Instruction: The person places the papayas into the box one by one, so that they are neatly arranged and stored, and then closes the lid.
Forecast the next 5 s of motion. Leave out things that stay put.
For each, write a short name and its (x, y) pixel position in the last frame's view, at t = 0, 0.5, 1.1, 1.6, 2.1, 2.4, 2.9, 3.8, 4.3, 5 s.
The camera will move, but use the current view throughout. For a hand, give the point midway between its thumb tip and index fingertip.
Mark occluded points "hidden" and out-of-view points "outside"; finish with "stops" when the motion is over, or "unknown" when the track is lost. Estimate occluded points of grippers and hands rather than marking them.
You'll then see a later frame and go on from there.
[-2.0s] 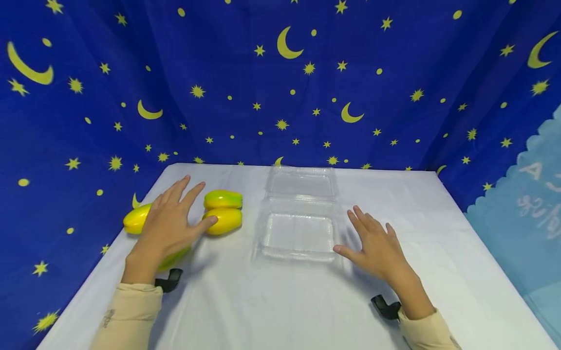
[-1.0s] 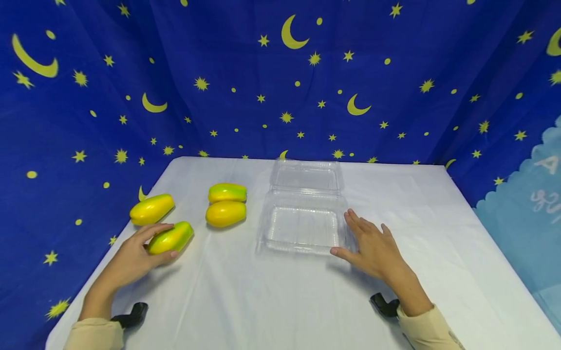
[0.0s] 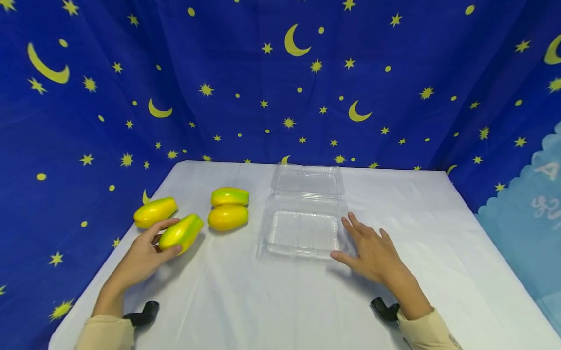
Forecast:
yellow-green papaya: (181, 234) (226, 200) (276, 189) (303, 211) (319, 226) (325, 231) (324, 234) (321, 237) (320, 235) (316, 230)
left hand: (178, 232) (221, 203) (270, 192) (301, 212) (316, 228) (321, 232) (320, 234) (318, 234) (316, 230) (306, 217)

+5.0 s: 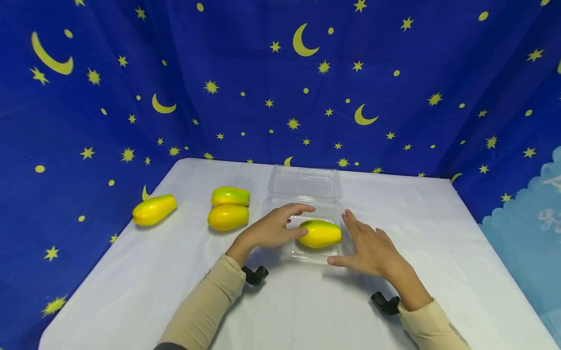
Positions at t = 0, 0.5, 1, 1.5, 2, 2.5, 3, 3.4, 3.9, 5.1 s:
yellow papaya: (228, 218) (228, 218) (228, 218) (228, 218) (230, 216) (231, 216) (231, 216) (242, 204) (269, 193) (321, 210)
left hand: (309, 220) (271, 193) (238, 193) (220, 204) (223, 212) (224, 214) (225, 212) (233, 202) (260, 191) (313, 208)

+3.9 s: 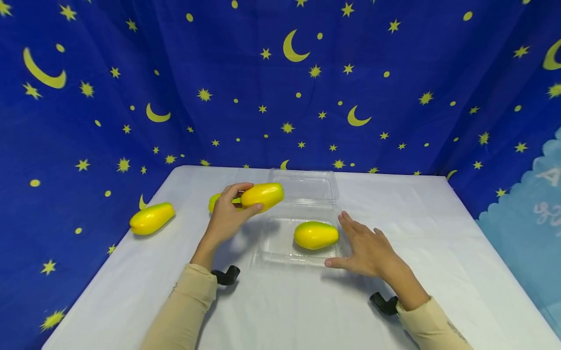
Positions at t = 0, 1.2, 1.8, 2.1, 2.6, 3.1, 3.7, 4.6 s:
yellow papaya: (262, 197) (316, 213) (319, 216) stops
left hand: (256, 195) (309, 210) (311, 214) (312, 216) (307, 210) (290, 190) (258, 177) (218, 180)

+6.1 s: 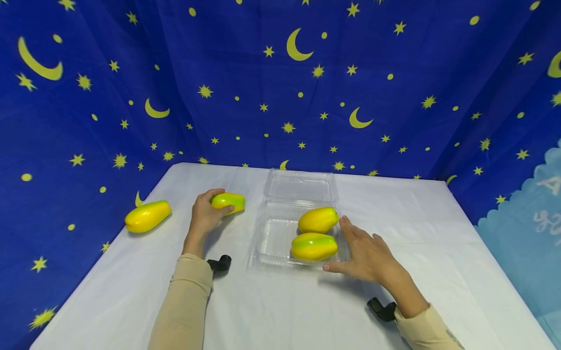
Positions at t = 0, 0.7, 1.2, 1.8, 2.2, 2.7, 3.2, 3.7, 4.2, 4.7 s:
green-topped yellow papaya: (228, 203) (229, 199) (233, 190) (244, 179) (258, 185) (268, 190) (280, 200) (287, 209) (288, 211) (285, 217)
left hand: (225, 198) (225, 197) (228, 188) (241, 179) (253, 183) (262, 189) (275, 198) (284, 207) (284, 211) (283, 213)

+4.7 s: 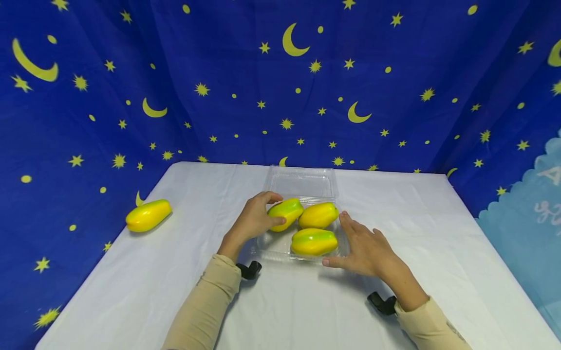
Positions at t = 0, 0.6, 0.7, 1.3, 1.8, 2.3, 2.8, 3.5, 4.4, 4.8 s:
left hand: (282, 210) (282, 212) (282, 212) (275, 200) (238, 174) (216, 174) (183, 179) (156, 196) (149, 203) (145, 209)

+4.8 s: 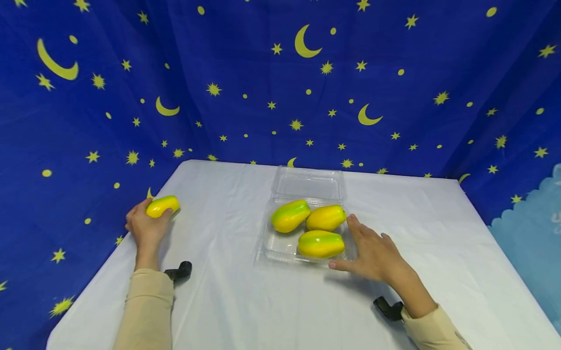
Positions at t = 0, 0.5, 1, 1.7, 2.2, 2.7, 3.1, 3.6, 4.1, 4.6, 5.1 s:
yellow papaya: (160, 209) (163, 210) (183, 198) (217, 173) (249, 180) (276, 195) (285, 207) (289, 225) (288, 234) stops
left hand: (156, 206) (157, 207) (177, 195) (211, 170) (245, 178) (271, 194) (281, 208) (284, 224) (285, 232) (284, 234) (282, 222)

